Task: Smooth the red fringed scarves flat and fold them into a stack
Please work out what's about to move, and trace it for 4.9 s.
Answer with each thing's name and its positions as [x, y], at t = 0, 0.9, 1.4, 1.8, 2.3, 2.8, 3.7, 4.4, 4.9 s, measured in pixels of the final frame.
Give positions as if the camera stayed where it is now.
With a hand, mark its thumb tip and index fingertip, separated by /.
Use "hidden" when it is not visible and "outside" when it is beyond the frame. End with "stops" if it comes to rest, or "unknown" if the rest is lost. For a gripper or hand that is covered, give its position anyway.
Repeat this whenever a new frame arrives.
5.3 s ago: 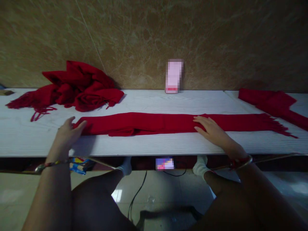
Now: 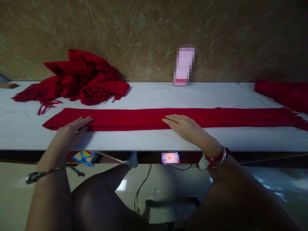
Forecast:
left hand: [86, 124]/[95, 118] [82, 123]/[87, 117] [77, 123]/[82, 116] [83, 131]/[89, 127] [136, 130]/[138, 118] [160, 134]/[161, 123] [169, 134]/[168, 120] [179, 130]/[172, 116] [182, 132]/[181, 119]
right hand: [172, 124]/[161, 120] [176, 123]/[163, 121] [178, 122]/[164, 120] [177, 126]/[164, 125] [175, 127]/[165, 124] [183, 127]/[172, 123] [197, 127]/[182, 122] [197, 131]/[188, 122] [202, 127]/[202, 117]

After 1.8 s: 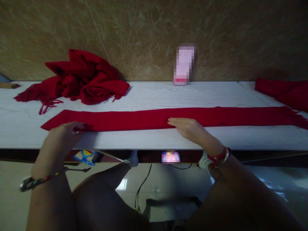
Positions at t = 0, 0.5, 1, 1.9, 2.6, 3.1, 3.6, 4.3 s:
left hand: [84, 130]/[90, 126] [136, 129]/[138, 117] [160, 133]/[161, 122] [168, 133]/[168, 119] [178, 129]/[172, 115] [181, 131]/[180, 118] [181, 131]/[179, 117] [146, 127]/[148, 117]
right hand: [176, 125]/[164, 124] [175, 126]/[165, 123] [182, 126]/[172, 122] [197, 126]/[182, 122] [196, 130]/[188, 121] [202, 126]/[201, 116] [220, 124]/[210, 115] [211, 128]/[198, 121]

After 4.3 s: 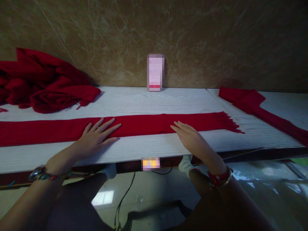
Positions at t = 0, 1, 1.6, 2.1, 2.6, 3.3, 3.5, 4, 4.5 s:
left hand: [116, 136]/[120, 125] [134, 131]/[140, 124] [139, 134]/[142, 124] [149, 137]/[150, 123] [152, 133]/[150, 121] [162, 135]/[160, 121] unknown
right hand: [180, 133]/[170, 127] [171, 130]/[159, 126] [172, 130]/[157, 125] [177, 131]/[162, 124] [200, 131]/[185, 120] [224, 127]/[215, 116] [210, 124]/[199, 116] [163, 126]/[158, 118] [201, 121]/[197, 114]

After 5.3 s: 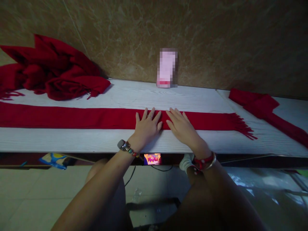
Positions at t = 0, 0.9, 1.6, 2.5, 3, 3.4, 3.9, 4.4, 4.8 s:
left hand: [161, 122]/[160, 112] [146, 126]/[142, 114] [159, 128]/[154, 115] [127, 127]/[125, 115] [135, 126]/[131, 114] unknown
right hand: [168, 121]/[164, 112] [225, 122]/[220, 115] [170, 121]/[166, 113] [157, 125]/[153, 116] [167, 126]/[163, 116] [186, 122]/[180, 116] [161, 126]/[157, 117] [155, 128]/[151, 119] [159, 125]/[148, 120]

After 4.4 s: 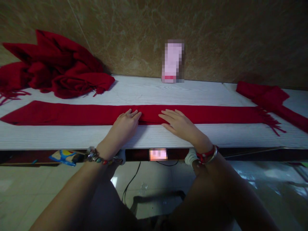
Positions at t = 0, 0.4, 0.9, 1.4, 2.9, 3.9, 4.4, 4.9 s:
left hand: [134, 119]/[140, 113] [130, 120]/[137, 112] [137, 119]/[131, 109] [144, 117]/[144, 107] [131, 117]/[123, 107] [156, 118]/[154, 108] [162, 117]/[160, 108] [167, 117]/[163, 110]
right hand: [163, 124]/[158, 115] [167, 120]/[155, 116] [161, 119]/[154, 111] [160, 118]/[157, 109] [193, 116]/[191, 108] [208, 113]/[204, 107] [189, 115]/[184, 107] [210, 116]/[205, 109]

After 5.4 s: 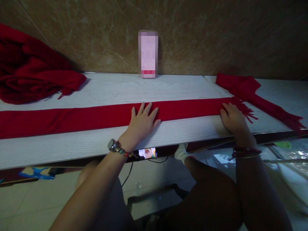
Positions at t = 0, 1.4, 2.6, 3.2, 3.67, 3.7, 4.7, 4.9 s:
red fringed scarf folded into a long strip: [140, 113] [136, 114] stops
left hand: [158, 119]/[157, 108] [100, 126]/[100, 114] [86, 126]/[88, 115] [88, 124]/[99, 119] [89, 119]/[98, 117] [88, 119]/[98, 117] [116, 131]/[120, 119] [116, 123]/[122, 116]
right hand: [220, 110]/[217, 103] [150, 114]/[147, 105] [128, 122]/[123, 119] [139, 120]/[129, 117] [145, 118]/[133, 116] [145, 117]/[133, 115] [133, 126]/[126, 117] [135, 115]/[134, 103]

